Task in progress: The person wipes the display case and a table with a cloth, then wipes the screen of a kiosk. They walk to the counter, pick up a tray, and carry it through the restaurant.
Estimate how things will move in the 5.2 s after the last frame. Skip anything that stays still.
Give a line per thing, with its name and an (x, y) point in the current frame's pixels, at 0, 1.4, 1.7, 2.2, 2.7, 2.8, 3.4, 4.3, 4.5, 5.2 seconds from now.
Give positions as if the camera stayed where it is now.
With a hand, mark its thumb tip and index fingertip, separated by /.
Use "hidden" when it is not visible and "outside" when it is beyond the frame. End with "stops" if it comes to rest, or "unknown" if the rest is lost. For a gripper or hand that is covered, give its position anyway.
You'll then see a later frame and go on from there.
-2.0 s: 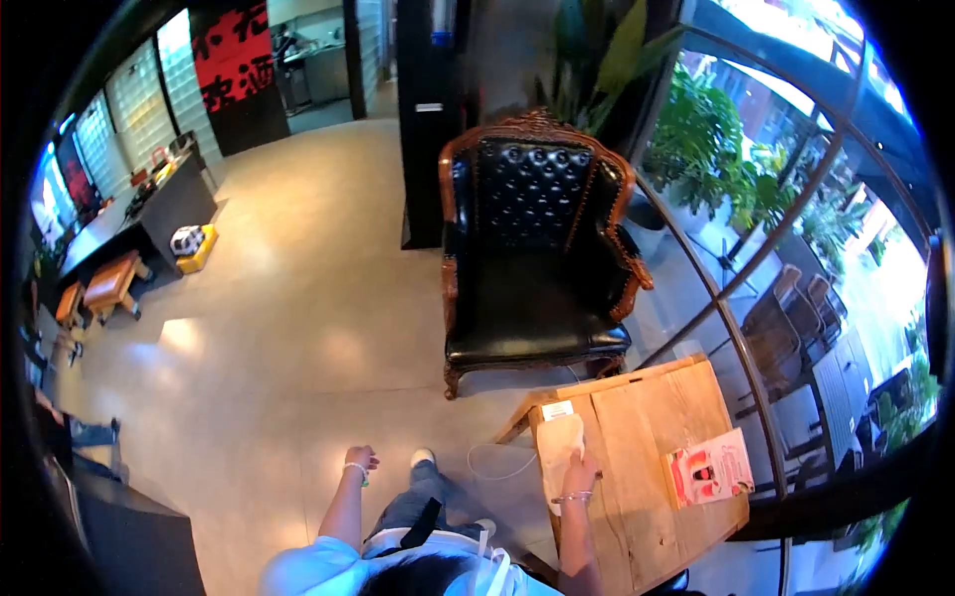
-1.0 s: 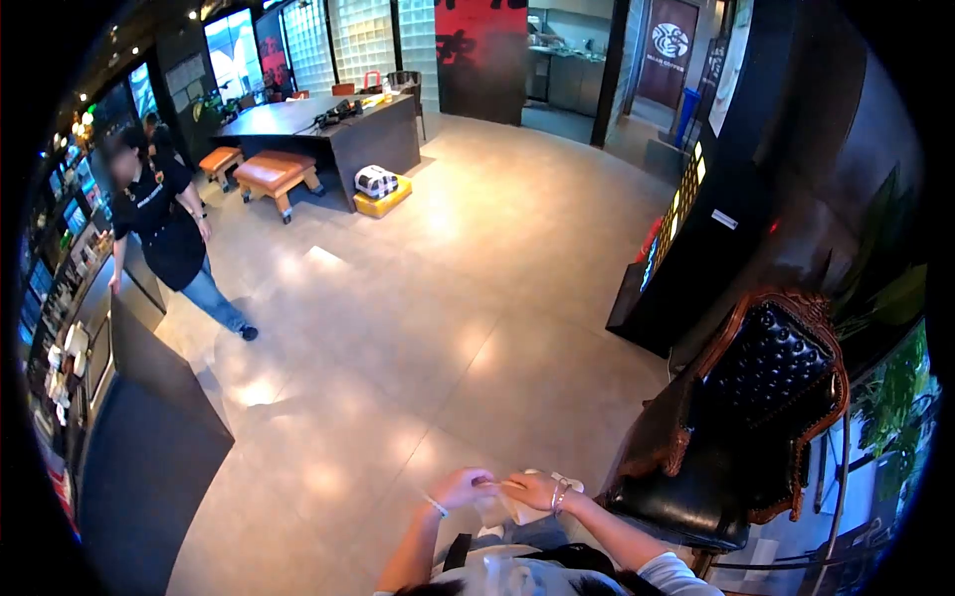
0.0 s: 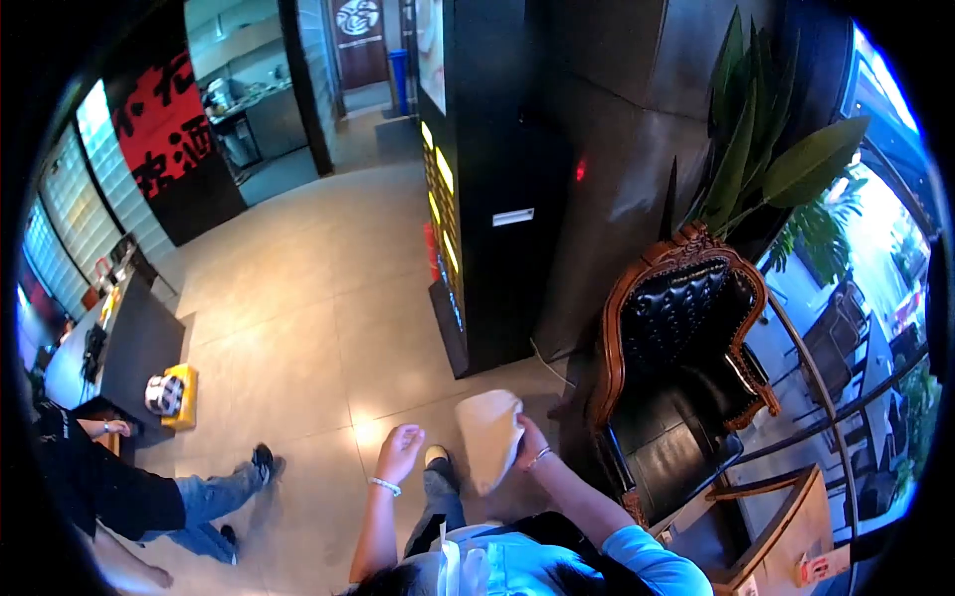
beige cleaning cloth: (489, 435) (489, 172) (489, 123) (494, 183) (537, 170) (511, 167) (531, 171) (486, 153) (554, 164) (558, 156)
left hand: (422, 434)/(416, 430) (448, 210)/(450, 210) (457, 202)/(461, 201) (447, 201)/(456, 204) (452, 204)/(456, 203) (450, 205)/(457, 206) (447, 206)/(456, 206) (439, 205)/(458, 208) stops
right hand: (518, 413)/(494, 417) (463, 188)/(467, 178) (462, 140)/(469, 124) (464, 194)/(472, 184) (521, 162)/(545, 164) (486, 165)/(516, 164) (508, 173)/(531, 164) (456, 166)/(468, 148) (534, 155)/(554, 152) (544, 148)/(565, 142)

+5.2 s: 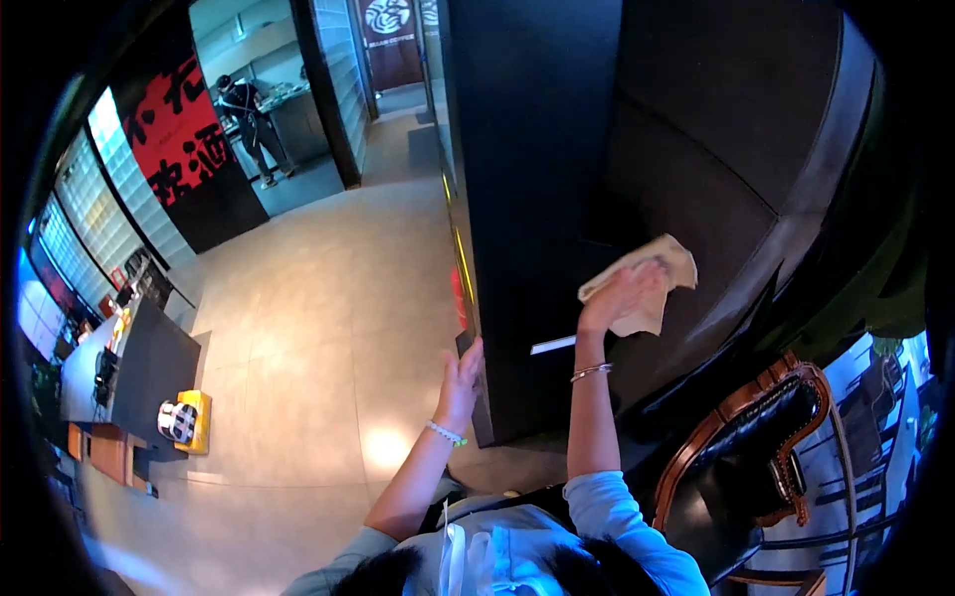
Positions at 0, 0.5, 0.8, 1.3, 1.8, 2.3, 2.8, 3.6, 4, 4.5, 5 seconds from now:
beige cleaning cloth: (642, 283) (531, 320) (625, 299) (547, 194) (475, 97) outside (430, 130) (440, 150) (440, 167) (427, 169) (433, 177)
left hand: (447, 353)/(480, 340) (445, 352)/(478, 343) (449, 353)/(479, 340) (446, 354)/(478, 342) (455, 344)/(478, 348) (400, 368)/(420, 383) (358, 316)/(378, 329) (392, 228)/(401, 239) (421, 171)/(428, 171) (444, 180)/(438, 149) (430, 155)/(439, 148)
right hand: (622, 266)/(655, 256) (503, 336)/(516, 309) (599, 288)/(635, 280) (499, 228)/(509, 188) (431, 167)/(419, 117) (413, 35)/outside (428, 153)/(428, 114) (445, 162)/(448, 141) (446, 174)/(445, 165) (435, 163)/(441, 166) (448, 171)/(448, 172)

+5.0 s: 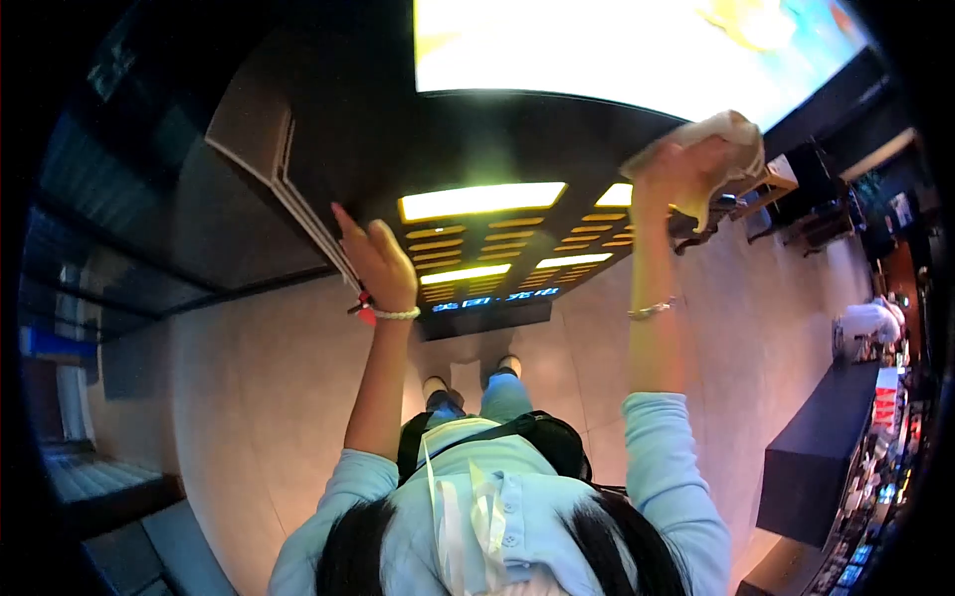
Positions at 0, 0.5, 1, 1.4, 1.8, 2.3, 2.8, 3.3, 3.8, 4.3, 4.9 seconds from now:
beige cleaning cloth: (704, 156) (459, 140) (546, 123) (443, 148) (734, 153) (430, 81) (757, 11) hidden hidden hidden hidden
left hand: (379, 221)/(337, 210) (380, 219)/(347, 209) (382, 221)/(352, 209) (381, 219)/(348, 209) (382, 221)/(349, 211) stops
right hand: (652, 139)/(709, 134) (413, 186)/(398, 167) (479, 156)/(506, 109) (411, 192)/(398, 146) (727, 140)/(755, 159) (380, 149)/(367, 70) outside/(791, 15) unknown

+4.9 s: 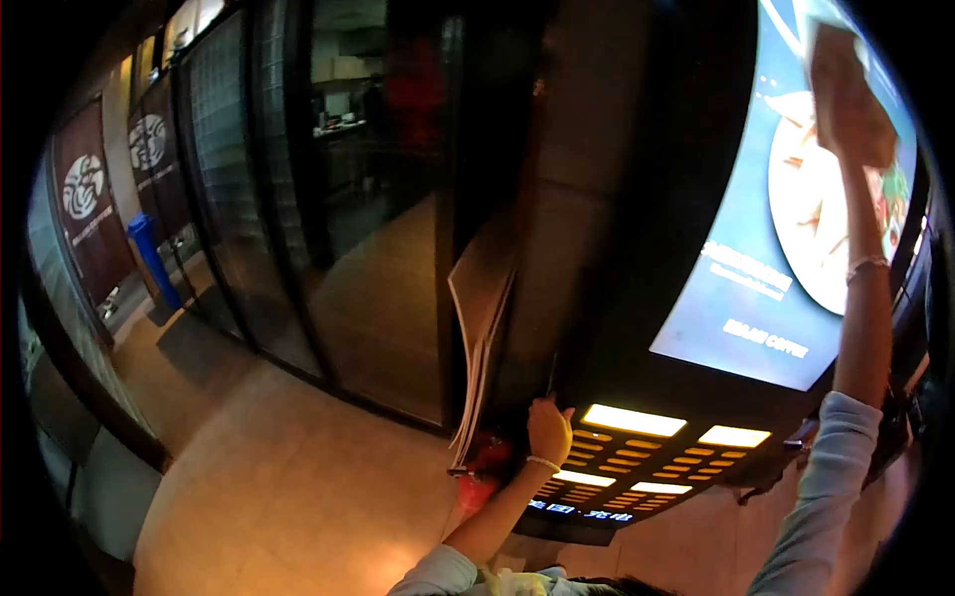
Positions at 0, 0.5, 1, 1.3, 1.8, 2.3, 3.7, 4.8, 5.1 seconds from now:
beige cleaning cloth: (851, 97) (868, 109) hidden (767, 9) (583, 379) (581, 393) (487, 538) hidden hidden
left hand: (569, 408)/(551, 394) (566, 412)/(547, 398) (568, 411)/(542, 400) (569, 413)/(547, 406) (561, 428)/(550, 411) (519, 473)/(514, 455) (467, 475)/(484, 482) unknown
right hand: (801, 101)/(818, 74) (855, 121)/(869, 109) unknown

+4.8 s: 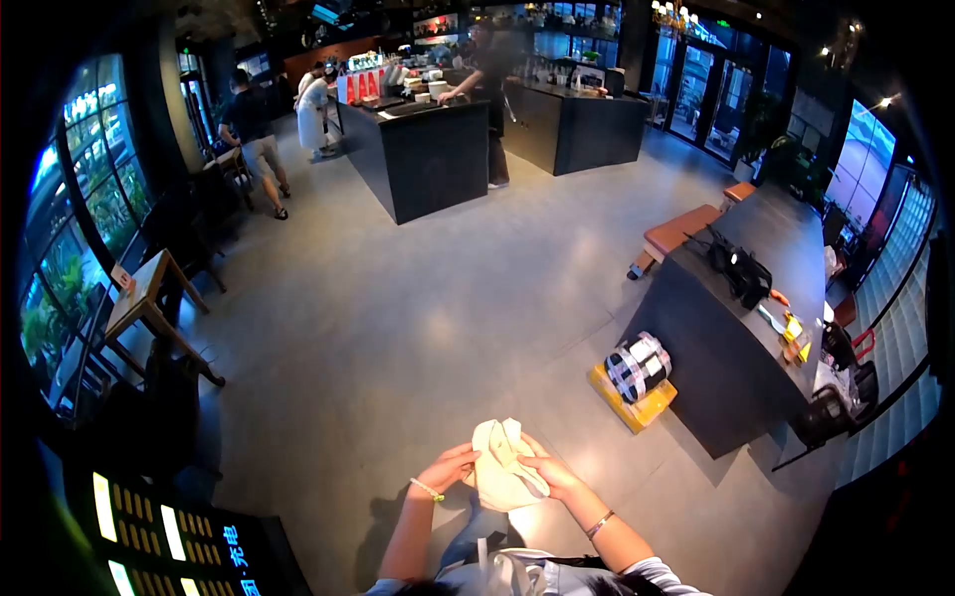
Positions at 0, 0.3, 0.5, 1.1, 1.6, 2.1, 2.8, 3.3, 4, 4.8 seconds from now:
beige cleaning cloth: (504, 463) (515, 340) (535, 309) (609, 237) (600, 233) (588, 223) (586, 224) (581, 219) (588, 205) (519, 155)
left hand: (477, 452)/(488, 447) (486, 328)/(494, 330) (476, 282)/(484, 287) (505, 206)/(509, 212) (404, 120)/(390, 102) (375, 118)/(357, 109) (371, 130)/(359, 115) (375, 128)/(366, 112) (402, 114)/(393, 117) (375, 123)/(373, 130)
right hand: (519, 458)/(512, 437) (526, 334)/(519, 321) (546, 300)/(541, 292) (616, 231)/(610, 227) (605, 225)/(601, 222) (597, 216)/(595, 216) (594, 216)/(591, 217) (588, 212)/(585, 212) (594, 199)/(590, 198) (521, 149)/(518, 151)

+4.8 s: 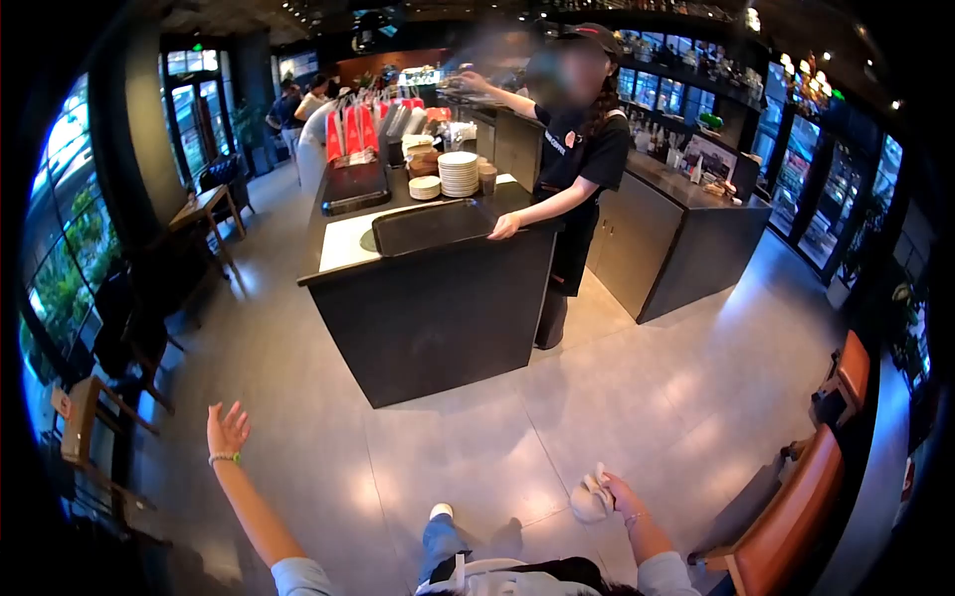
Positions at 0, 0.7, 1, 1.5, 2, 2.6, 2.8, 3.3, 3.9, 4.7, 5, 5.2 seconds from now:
beige cleaning cloth: (592, 496) (485, 427) (493, 430) (493, 434) (508, 438) (562, 435) (563, 403) (520, 371) (490, 360) (485, 362) (463, 332) (433, 314)
black rectangular tray: (434, 226) (434, 226) (434, 226) (434, 226) (434, 226) (434, 226) (434, 226) (434, 226) (429, 228) (412, 240) (392, 248) (368, 256)
left hand: (214, 403)/(224, 401) (204, 382)/(211, 388) (227, 362)/(233, 365) (256, 378)/(263, 380) (287, 375)/(294, 378) (360, 284)/(364, 285) (366, 261)/(368, 261) (371, 242)/(368, 242) (380, 235)/(370, 233) (353, 247)/(349, 246) (335, 260)/(331, 258) (311, 274)/(310, 271)
right hand: (602, 479)/(594, 473) (489, 416)/(489, 405) (500, 420)/(500, 413) (503, 423)/(504, 414) (521, 429)/(520, 420) (578, 429)/(577, 423) (575, 395)/(573, 388) (533, 364)/(530, 359) (504, 354)/(501, 351) (499, 354)/(494, 352) (478, 319)/(467, 320) (451, 290)/(435, 302)

